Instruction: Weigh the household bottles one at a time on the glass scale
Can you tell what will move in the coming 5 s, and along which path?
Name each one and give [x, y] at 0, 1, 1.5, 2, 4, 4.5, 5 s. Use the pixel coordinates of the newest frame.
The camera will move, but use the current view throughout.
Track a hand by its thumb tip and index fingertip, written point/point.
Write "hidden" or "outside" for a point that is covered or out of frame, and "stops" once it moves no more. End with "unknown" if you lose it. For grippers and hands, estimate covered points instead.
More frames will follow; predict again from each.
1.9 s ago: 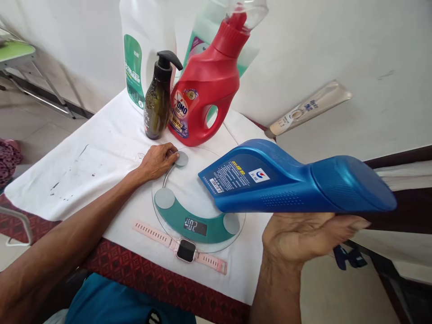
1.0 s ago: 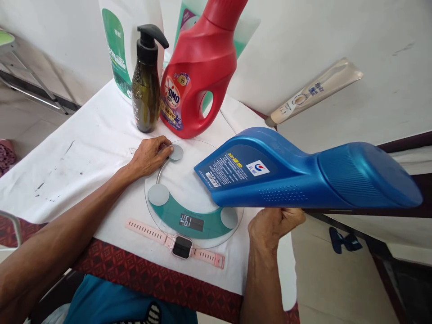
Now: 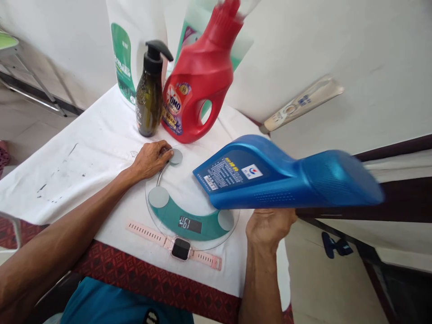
blue plastic bottle: [273, 177] [353, 180] [288, 127] [267, 108] hidden [278, 108] [278, 108]
red OMO detergent bottle: [199, 83] [199, 83] [199, 83] [199, 83] [235, 68] [255, 188] [275, 180]
right hand: [288, 197]/[266, 198] [369, 169]/[407, 173] [297, 114]/[316, 122] [273, 97]/[297, 101] [209, 63]/[259, 57] [250, 206]/[283, 182] unknown

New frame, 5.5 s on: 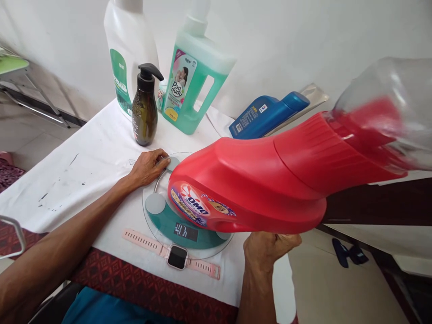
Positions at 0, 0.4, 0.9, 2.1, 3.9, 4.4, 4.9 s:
red OMO detergent bottle: [257, 183] [257, 183] [257, 183] [257, 183] [252, 182] [252, 183] [318, 160]
right hand: [262, 212]/[269, 234] [259, 210]/[264, 226] [257, 219]/[268, 238] [255, 218]/[265, 239] [225, 217]/[239, 205] [279, 224]/[269, 228] [341, 162]/[327, 189]

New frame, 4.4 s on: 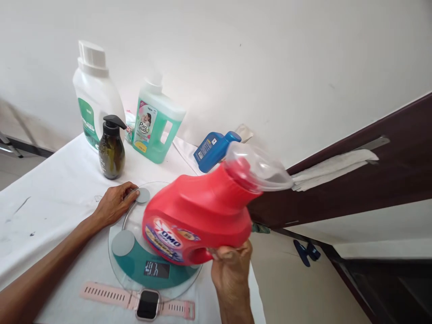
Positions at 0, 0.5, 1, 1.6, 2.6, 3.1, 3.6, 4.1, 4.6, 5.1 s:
red OMO detergent bottle: [199, 214] [251, 186] [233, 170] [258, 152] stops
translucent green detergent bottle: [157, 124] [157, 124] [157, 124] [157, 124] [156, 135] [195, 194] [201, 206] [210, 198] stops
right hand: [219, 248]/[220, 251] [261, 187]/[259, 207] [239, 171]/[236, 183] [185, 151]/[206, 145] [164, 124]/[173, 133] [209, 199]/[229, 216] [224, 234]/[224, 231] [227, 237]/[211, 247] [217, 235]/[210, 250] [207, 230]/[213, 255]

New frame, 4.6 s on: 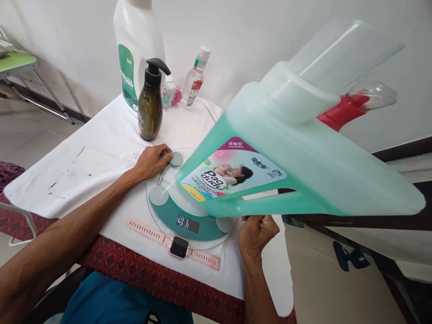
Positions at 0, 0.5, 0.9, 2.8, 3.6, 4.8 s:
translucent green detergent bottle: [270, 157] [270, 157] [270, 157] [279, 121] [248, 96] [244, 96]
dark olive pump bottle: [151, 105] [151, 105] [151, 105] [151, 105] [151, 105] [154, 115]
right hand: [256, 207]/[245, 220] [245, 200]/[248, 225] [242, 200]/[250, 227] [302, 106]/[307, 143] [260, 78]/[260, 93] [174, 82]/[171, 94]

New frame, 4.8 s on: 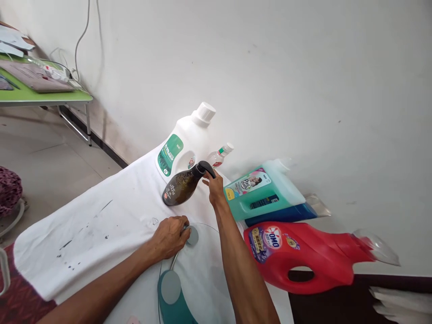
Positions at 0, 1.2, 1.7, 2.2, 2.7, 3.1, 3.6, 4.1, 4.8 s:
dark olive pump bottle: [184, 185] [179, 187] [244, 235] [245, 266] [246, 287] [246, 287] [246, 287] [246, 287] [277, 261]
left hand: [187, 229]/[188, 232] [184, 229]/[183, 234] [186, 229]/[186, 230] [188, 231]/[187, 227] [183, 230]/[185, 229] [190, 229]/[187, 229] [194, 231]/[187, 228] [196, 231]/[189, 229] [190, 227]/[188, 228]
right hand: [208, 166]/[200, 169] [185, 170]/[187, 168] [280, 218]/[261, 209] unknown

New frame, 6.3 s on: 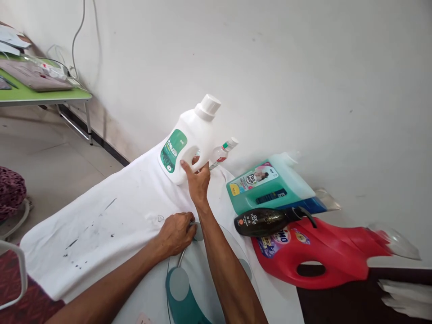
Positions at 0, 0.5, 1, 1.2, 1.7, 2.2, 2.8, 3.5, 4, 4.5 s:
white jug with green label: [189, 144] [193, 151] [305, 235] [301, 294] [306, 298] [324, 289] [324, 289] [324, 289] [324, 289] [293, 282]
left hand: [191, 226]/[193, 229] [193, 227]/[194, 227] [192, 226]/[194, 226] [193, 225]/[193, 225] [193, 226]/[193, 225] [197, 228]/[194, 229] [198, 229]/[195, 233] [198, 229]/[196, 231] [200, 229]/[194, 234] [195, 231]/[192, 230]
right hand: [182, 161]/[194, 160] [200, 142]/[209, 150] [331, 265]/[348, 308] outside outside outside outside outside outside outside

